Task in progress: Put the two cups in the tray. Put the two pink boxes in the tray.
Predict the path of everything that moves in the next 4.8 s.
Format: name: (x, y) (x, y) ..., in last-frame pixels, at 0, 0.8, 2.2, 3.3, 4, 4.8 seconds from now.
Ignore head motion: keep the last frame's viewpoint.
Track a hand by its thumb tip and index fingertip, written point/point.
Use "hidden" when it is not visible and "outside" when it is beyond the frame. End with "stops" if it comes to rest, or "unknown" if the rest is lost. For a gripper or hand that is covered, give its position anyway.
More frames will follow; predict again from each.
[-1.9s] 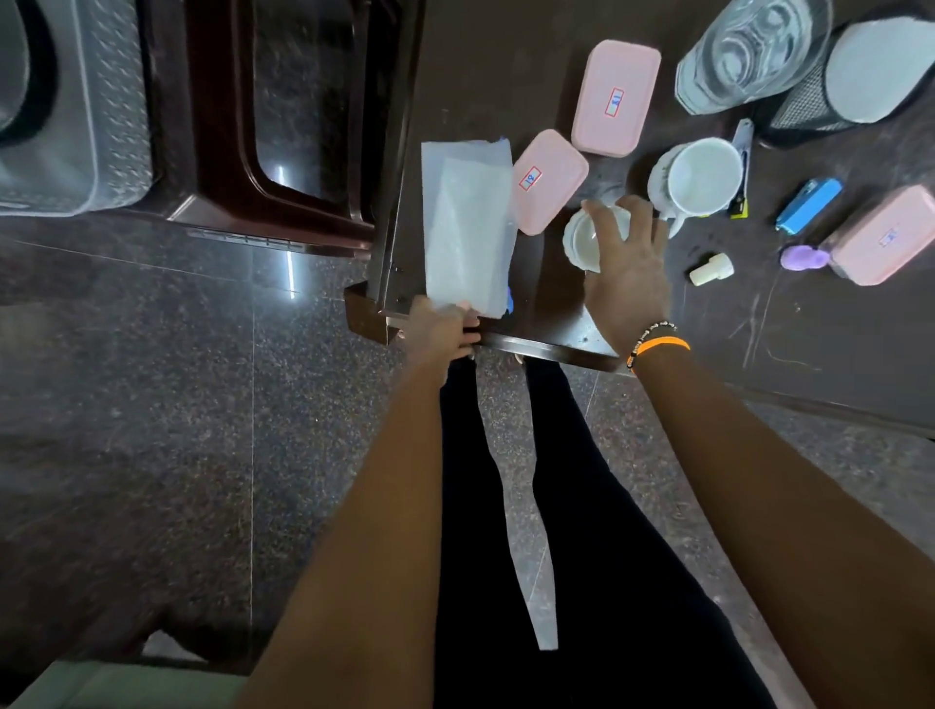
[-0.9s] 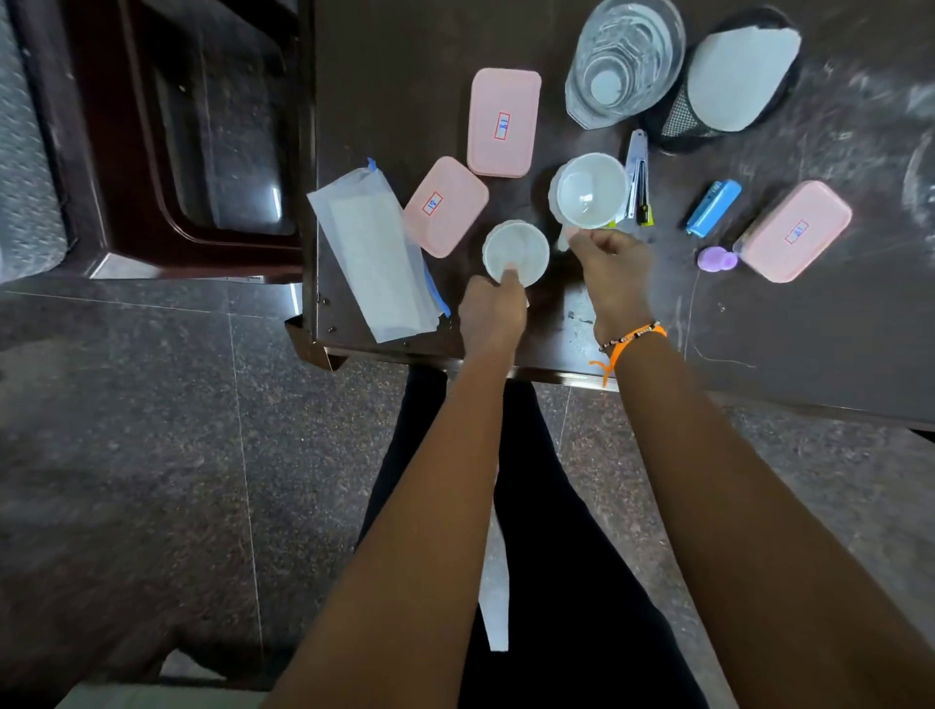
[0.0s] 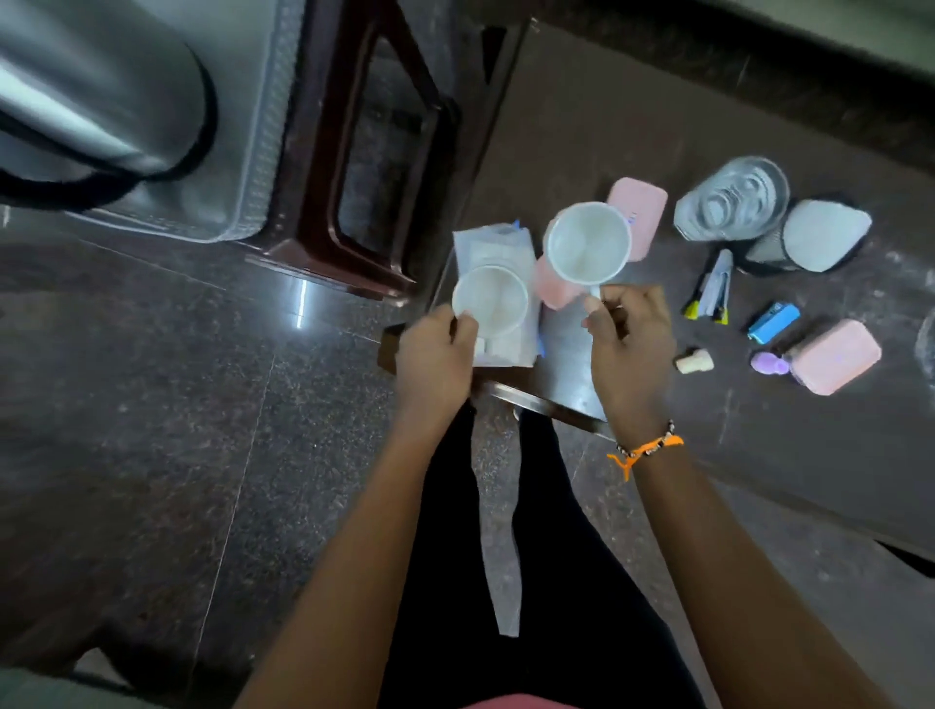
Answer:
small white cup: (491, 301) (214, 170) stops
white cup: (587, 244) (194, 67) (228, 77) stops
pink lidded box: (555, 285) (555, 285) (583, 270) (630, 256) (419, 147) outside
pink lidded box: (637, 213) (637, 213) (638, 223) (669, 170) (480, 49) (238, 6)
left hand: (462, 309)/(463, 343) (162, 185)/(167, 191) (558, 253)/(568, 226) (606, 238)/(613, 230) (374, 161)/(374, 149) outside
right hand: (593, 299)/(589, 307) (217, 110)/(202, 123) (640, 259)/(647, 259) (682, 217)/(697, 210) (523, 110)/(523, 117) (316, 70)/(308, 59)

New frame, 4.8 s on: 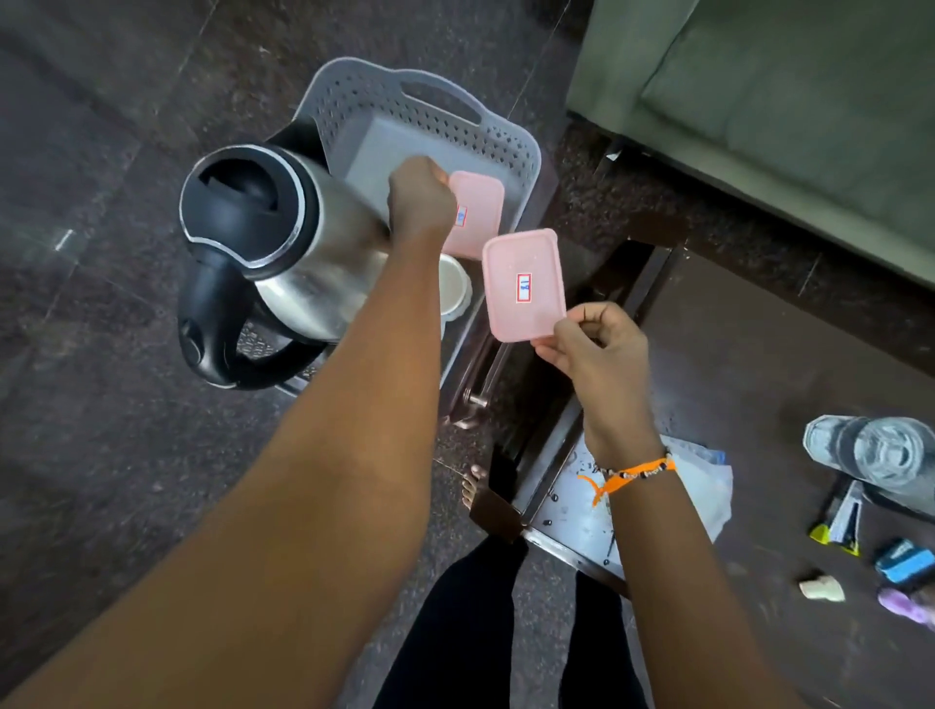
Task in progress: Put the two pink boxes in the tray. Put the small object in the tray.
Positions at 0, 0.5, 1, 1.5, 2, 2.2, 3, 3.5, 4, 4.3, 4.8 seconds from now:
pink lidded box: (523, 285) (470, 204) stops
pink lidded box: outside outside outside outside outside outside (923, 578) (643, 410) (431, 171) (394, 160) (405, 175)
small cream bottle: (823, 589) (823, 589) (823, 589) (823, 589) (835, 592) (829, 595) (813, 560) (551, 414) (409, 306) (422, 298) (463, 223)
left hand: (430, 188)/(439, 178) (454, 210)/(461, 205) (599, 366)/(619, 362) (824, 541)/(841, 550) (849, 611)/(825, 582) (845, 618)/(826, 582) (827, 564)/(823, 559) (560, 426)/(549, 414) (410, 316)/(409, 292) (429, 317)/(422, 283) (454, 251)/(441, 235)
right hand: (556, 323)/(559, 321) (506, 253)/(485, 248) (650, 386)/(641, 372) (933, 627)/outside outside outside outside (678, 456)/(687, 463) (466, 215)/(461, 221) (405, 159)/(422, 174) (447, 232)/(437, 224)

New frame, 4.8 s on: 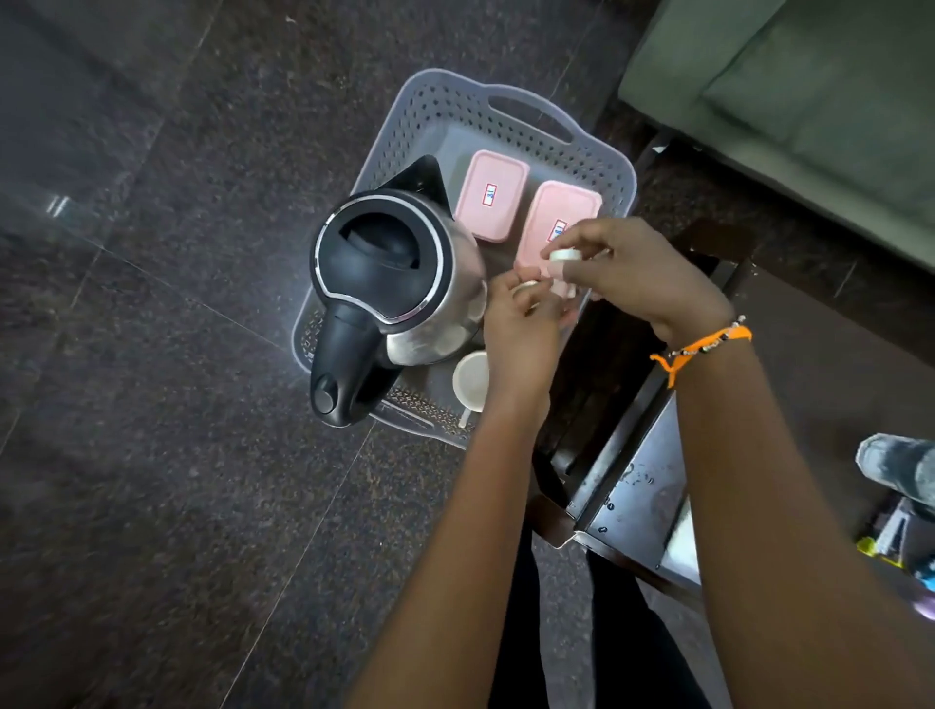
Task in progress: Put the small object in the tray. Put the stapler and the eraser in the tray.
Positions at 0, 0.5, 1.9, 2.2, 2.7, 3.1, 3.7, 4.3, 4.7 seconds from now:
small cream bottle: (564, 257) (592, 180) hidden hidden hidden hidden hidden hidden hidden
small purple bottle: (926, 610) hidden (925, 605) (907, 603) (889, 614) (828, 543) (609, 281) (569, 179) (569, 179)
small blue stapler: outside outside outside outside outside (858, 520) (542, 313) (546, 225) (528, 166)
left hand: (558, 289)/(546, 273) (559, 293)/(582, 248) (919, 620)/(921, 620) (931, 618)/outside (934, 599)/(934, 585) (841, 555)/(862, 536) (578, 357)/(563, 315) (519, 284)/(559, 251) (537, 315)/(554, 256)
right hand: (552, 269)/(539, 259) (598, 175)/(598, 156) outside outside outside (913, 588)/(896, 570) (644, 311)/(635, 297) (557, 226)/(541, 193) (538, 156)/(535, 142)

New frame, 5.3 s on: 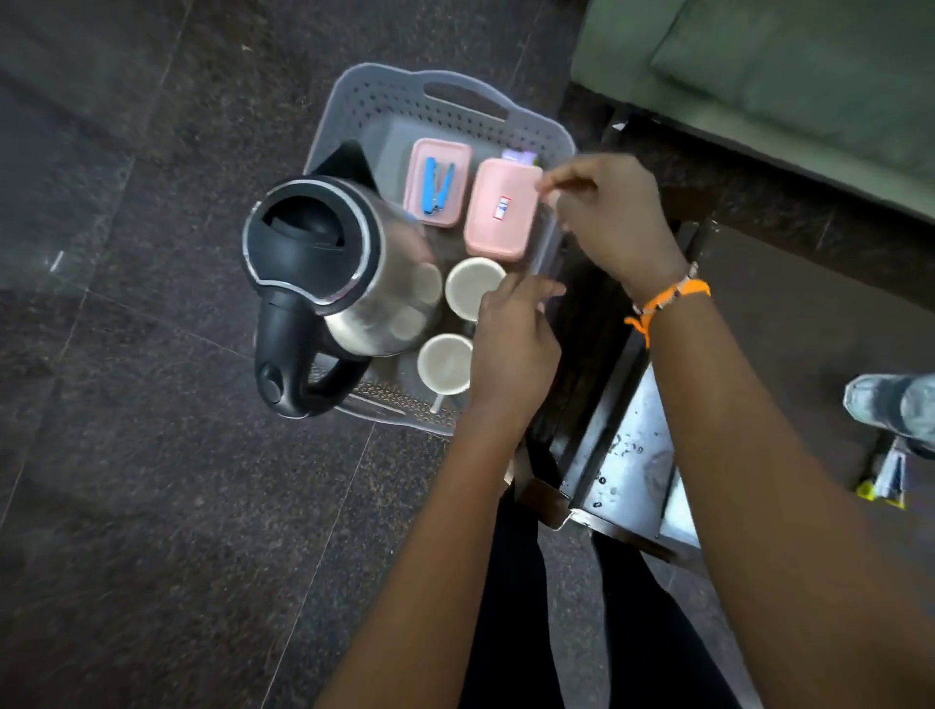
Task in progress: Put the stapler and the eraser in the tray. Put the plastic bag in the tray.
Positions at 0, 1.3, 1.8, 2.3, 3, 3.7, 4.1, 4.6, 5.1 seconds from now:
white plastic bag: (681, 512) (681, 512) (681, 512) (681, 512) (681, 512) (681, 512) (717, 480) (736, 486) (620, 294)
grey and yellow stapler: (887, 474) (871, 464) (777, 445) (482, 204) (370, 139) (391, 178) stops
left hand: (523, 319)/(555, 287) (803, 515)/(825, 520) (702, 457)/(732, 444) (494, 354)/(495, 332) (469, 320)/(476, 301) (627, 457)/(641, 451) (677, 503)/(693, 496) (725, 455)/(715, 439) (568, 354)/(559, 327)
right hand: (559, 196)/(535, 187) (865, 496)/(849, 473) (808, 467)/(812, 463) (499, 206)/(471, 196) (380, 149)/(367, 157) (735, 482)/(740, 461) (740, 492)/(744, 491) (780, 480)/(775, 451) (677, 350)/(681, 339)

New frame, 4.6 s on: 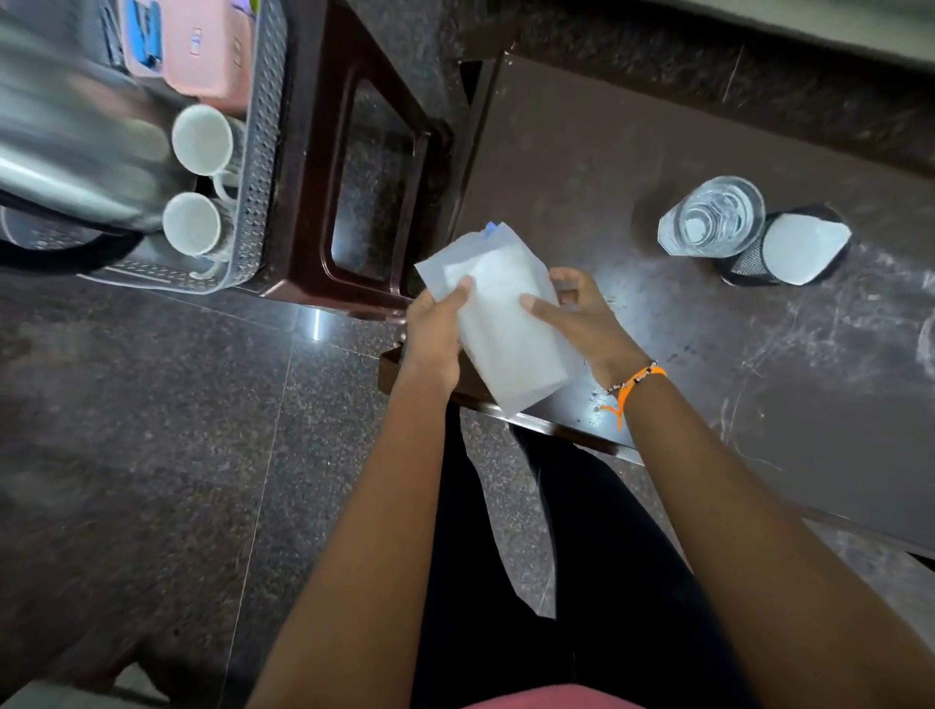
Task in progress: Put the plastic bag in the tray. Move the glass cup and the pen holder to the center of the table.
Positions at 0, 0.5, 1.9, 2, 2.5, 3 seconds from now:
white plastic bag: (500, 317) (245, 91) outside outside hidden hidden
left hand: (472, 282)/(474, 271) (213, 167)/(201, 139) (537, 285)/(554, 272) (605, 302)/(626, 291) (721, 280)/(686, 227) (711, 281)/(693, 229)
right hand: (524, 300)/(541, 280) (346, 156)/(330, 138) (631, 311)/(631, 307) (702, 326)/(703, 323) (825, 287)/(836, 277) (826, 287)/(833, 263)

